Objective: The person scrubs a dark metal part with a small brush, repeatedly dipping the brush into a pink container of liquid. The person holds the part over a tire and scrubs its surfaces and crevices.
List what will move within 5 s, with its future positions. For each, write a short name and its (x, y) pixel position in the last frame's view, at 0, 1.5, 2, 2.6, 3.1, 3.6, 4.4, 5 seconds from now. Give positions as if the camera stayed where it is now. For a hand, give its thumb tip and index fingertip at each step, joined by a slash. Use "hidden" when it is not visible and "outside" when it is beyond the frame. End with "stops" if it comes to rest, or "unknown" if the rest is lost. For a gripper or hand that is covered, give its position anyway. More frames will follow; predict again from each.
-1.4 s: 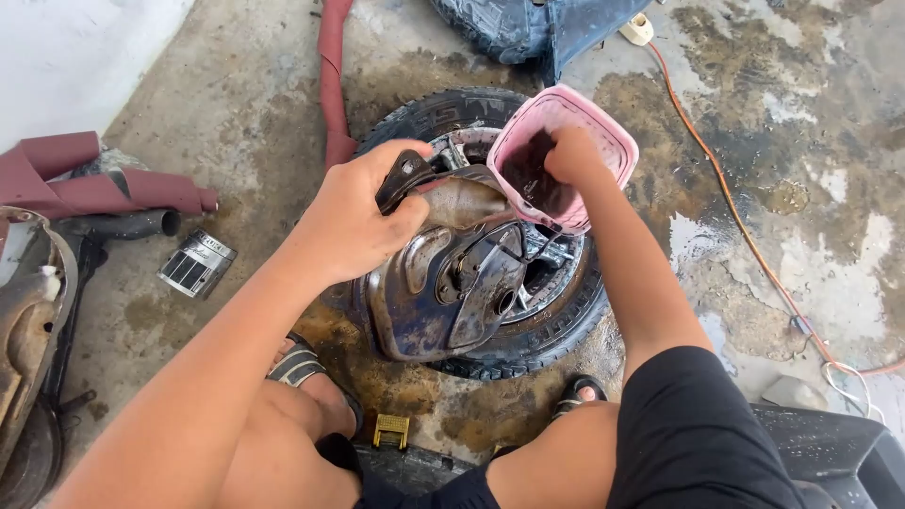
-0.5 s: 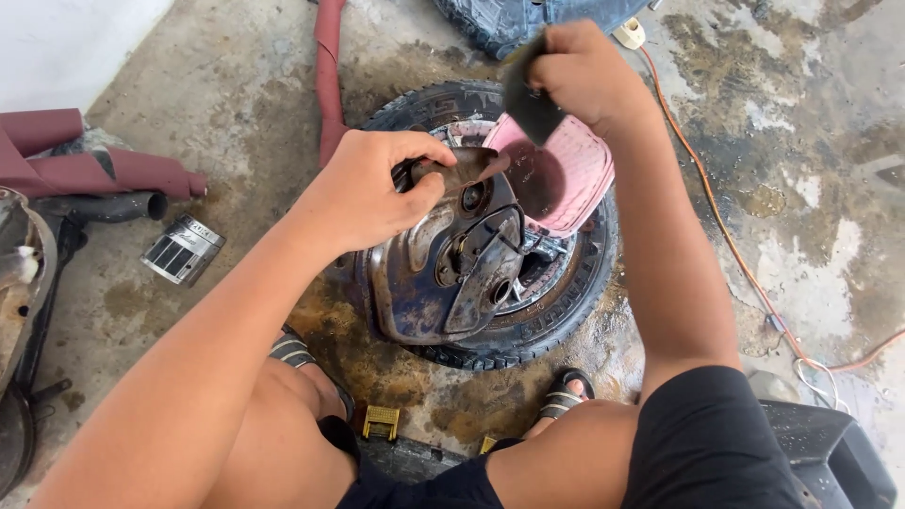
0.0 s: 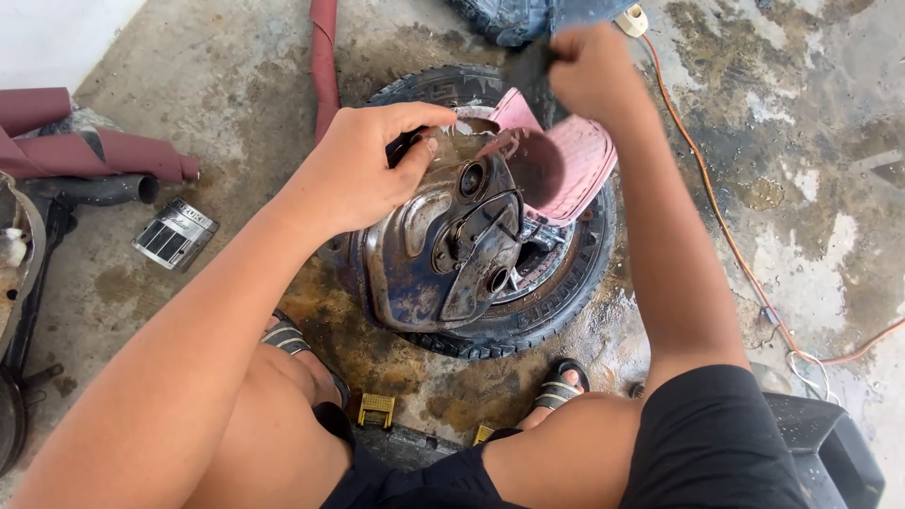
dark metal fuel tank: (436, 240) (429, 239) (438, 232) (434, 241) (438, 241) (423, 257) (429, 255) (431, 275)
red-brown sandpaper piece: (461, 150) (439, 139) (444, 137) (434, 143) (431, 97) (417, 106) (498, 99) (498, 173)
dark green scouring sponge: (532, 73) (502, 49) (527, 182) (458, 100) (557, 176) hidden hidden hidden
left hand: (429, 143)/(455, 113) (389, 97)/(407, 117) (391, 97)/(409, 116) (380, 88)/(402, 117) (371, 70)/(395, 76) (395, 81)/(411, 54) (426, 144)/(386, 180) (398, 200)/(420, 226)
right hand: (565, 79)/(541, 84) (518, 53)/(503, 65) (532, 185)/(535, 187) (492, 67)/(452, 82) (580, 164)/(573, 145) (427, 142)/(434, 101) (508, 134)/(515, 115) (493, 191)/(486, 173)

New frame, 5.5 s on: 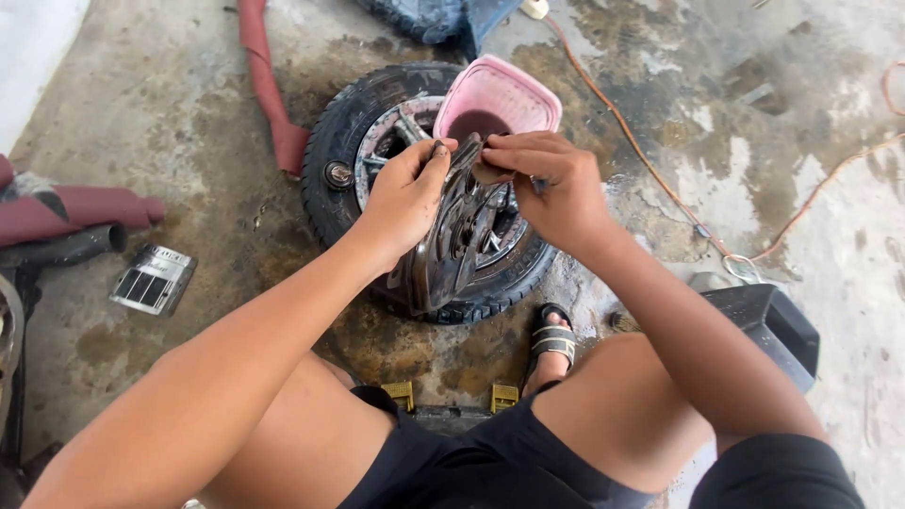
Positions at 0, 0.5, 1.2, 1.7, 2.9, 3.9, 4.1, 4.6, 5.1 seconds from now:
dark metal fuel tank: (445, 233) (439, 238) (448, 213) (455, 221) (482, 292) (513, 321) (511, 302) (545, 287) (554, 283)
red-brown sandpaper piece: (491, 168) (450, 144) (454, 122) (445, 131) hidden hidden hidden (543, 198) (549, 212)
left hand: (441, 163)/(460, 164) (425, 128)/(437, 130) (425, 99)/(451, 108) (421, 114)/(439, 112) (515, 186)/(525, 179) (535, 212)/(553, 192) (529, 204)/(548, 208) (528, 226)/(505, 251) (527, 201)/(542, 231)
right hand: (518, 167)/(483, 154) (456, 161)/(446, 146) (457, 153)/(442, 138) (460, 144)/(444, 132) (497, 197)/(498, 196) (527, 238)/(520, 224) (534, 226)/(524, 211) (555, 204)/(541, 198) (555, 224)/(548, 209)

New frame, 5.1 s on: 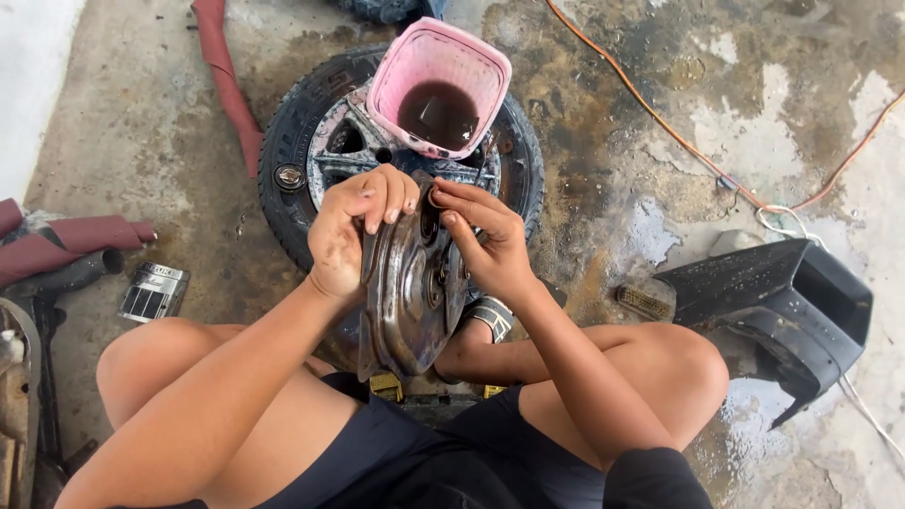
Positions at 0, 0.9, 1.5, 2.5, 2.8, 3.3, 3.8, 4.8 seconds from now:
dark metal fuel tank: (410, 283) (399, 302) (391, 285) (401, 283) (395, 287) (395, 287) (389, 276) (396, 270)
red-brown sandpaper piece: (436, 198) (409, 234) (389, 260) hidden hidden hidden (382, 235) (399, 187)
left hand: (366, 195)/(389, 226) (389, 204)/(388, 207) (365, 210)/(415, 183) (370, 183)/(396, 145) (371, 200)/(399, 154) (372, 199)/(397, 152) (362, 182)/(389, 139) (363, 187)/(390, 146)
right hand: (446, 210)/(434, 195) (430, 232)/(411, 221) (407, 316)/(384, 297) (413, 239)/(387, 222) (422, 219)/(394, 198) (412, 259)/(393, 256) (399, 271)/(380, 259) (421, 213)/(396, 190)

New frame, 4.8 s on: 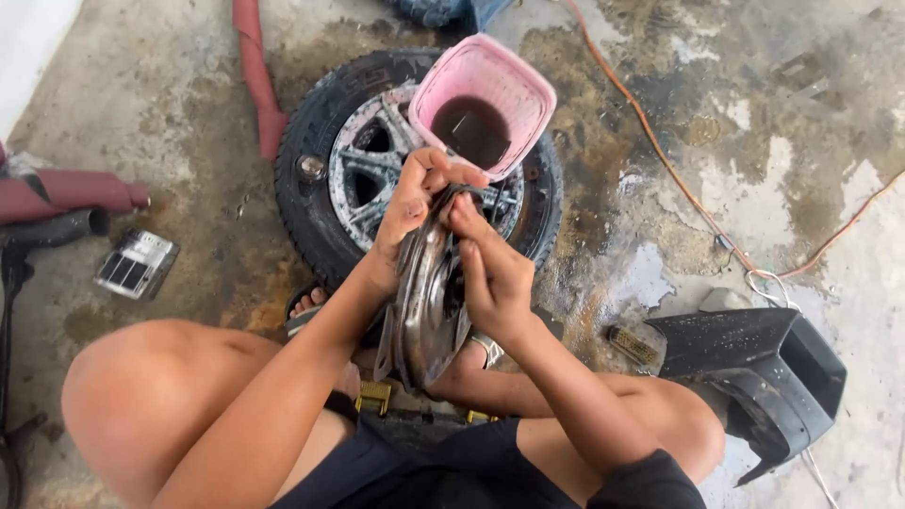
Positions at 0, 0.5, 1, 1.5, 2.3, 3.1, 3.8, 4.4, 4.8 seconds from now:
dark metal fuel tank: (430, 294) (427, 295) (422, 298) (425, 295) (432, 306) (426, 312) (433, 298) (430, 283) (429, 276)
red-brown sandpaper piece: (452, 212) (450, 209) hidden hidden hidden hidden hidden (463, 230) (466, 231)
left hand: (415, 206)/(442, 165) (418, 216)/(450, 166) (411, 230)/(444, 170) (409, 220)/(440, 173) (422, 230)/(453, 177) (415, 244)/(446, 188) (412, 242)/(448, 187) (416, 217)/(452, 164) (416, 194)/(452, 157)
right hand: (470, 243)/(449, 214) (480, 236)/(452, 219) (457, 276)/(431, 274) (438, 303)/(425, 299) (464, 266)/(440, 247) (458, 315)/(444, 300) (480, 228)/(460, 214) (443, 286)/(436, 246) (447, 275)/(447, 235)

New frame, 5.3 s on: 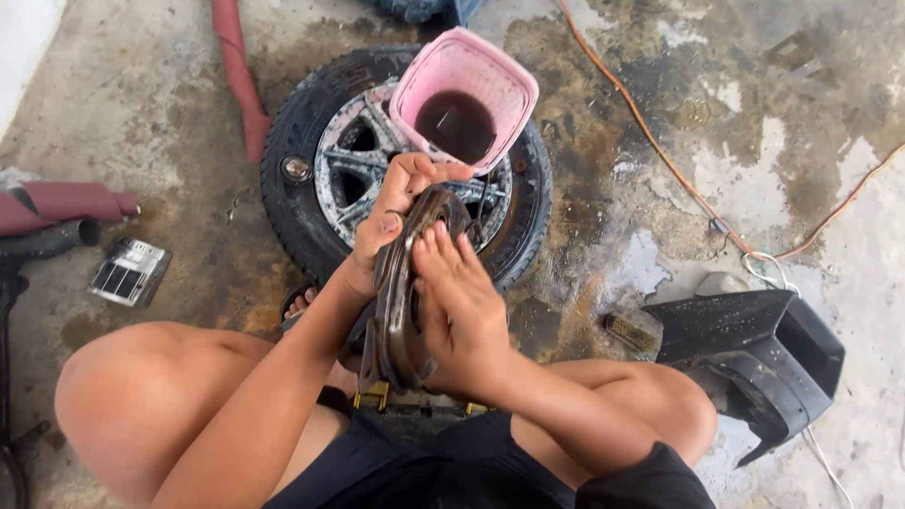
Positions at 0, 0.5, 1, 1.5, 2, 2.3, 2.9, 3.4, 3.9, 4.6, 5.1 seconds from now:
dark metal fuel tank: (406, 290) (404, 292) (409, 291) (405, 287) (403, 285) (391, 279) (399, 289) (399, 289) (396, 288) (418, 274) (420, 283)
red-brown sandpaper piece: (436, 238) hidden hidden hidden hidden hidden hidden hidden hidden (560, 169) (440, 195)
left hand: (387, 220)/(430, 171) (388, 210)/(427, 169) (387, 205)/(428, 164) (383, 193)/(423, 160) (387, 192)/(428, 159) (383, 193)/(423, 157) (386, 188)/(425, 162) (393, 196)/(429, 163) (397, 186)/(428, 158) (407, 195)/(426, 168) (427, 214)/(440, 165)
right hand: (422, 284)/(414, 246) (427, 267)/(412, 232) (433, 233)/(423, 202) (432, 237)/(426, 206) (431, 245)/(420, 208) (405, 289)/(381, 252) (417, 246)/(410, 209) (418, 227)/(412, 193) (415, 253)/(408, 208) (610, 157)/(575, 138) (450, 219)/(432, 196)

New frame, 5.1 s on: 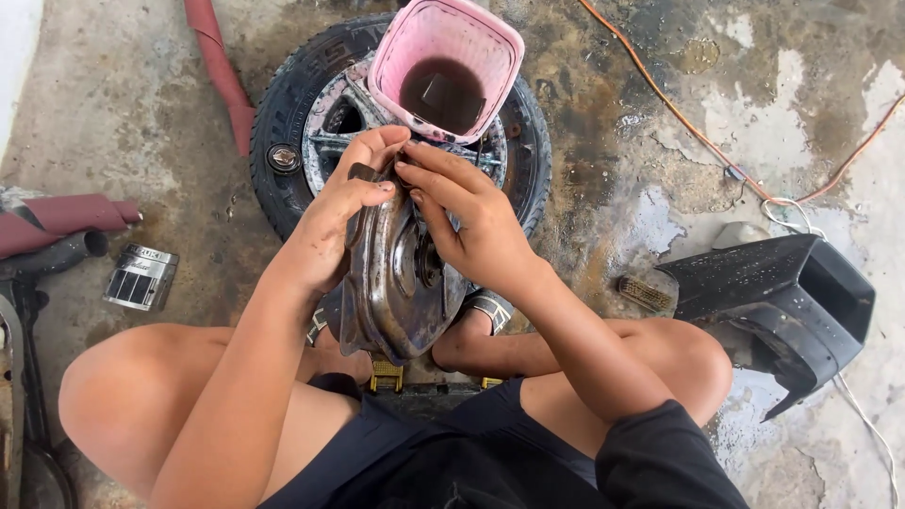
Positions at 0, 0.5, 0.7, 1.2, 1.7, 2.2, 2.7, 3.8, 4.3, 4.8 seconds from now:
dark metal fuel tank: (396, 262) (392, 248) (383, 254) (381, 258) (375, 255) (385, 280) (392, 280) (389, 272) (381, 291) (381, 288)
red-brown sandpaper piece: (406, 167) (438, 172) (401, 192) (390, 195) (369, 208) hidden hidden hidden hidden hidden
left hand: (392, 189)/(405, 135) (381, 197)/(401, 132) (375, 193)/(397, 133) (373, 181)/(395, 128) (361, 156)/(394, 115) (386, 188)/(412, 147) (391, 194)/(411, 158) (381, 167)/(387, 123) (354, 239)/(407, 167) (404, 202)/(422, 177)
right hand: (420, 191)/(398, 169) (440, 174)/(429, 160) (392, 216)/(395, 187) (354, 278)/(396, 170) (356, 270)/(381, 175) (364, 229)/(381, 164) (338, 211)/(387, 145) (296, 267)/(386, 167) (323, 239)/(395, 153) (318, 220)/(381, 150)

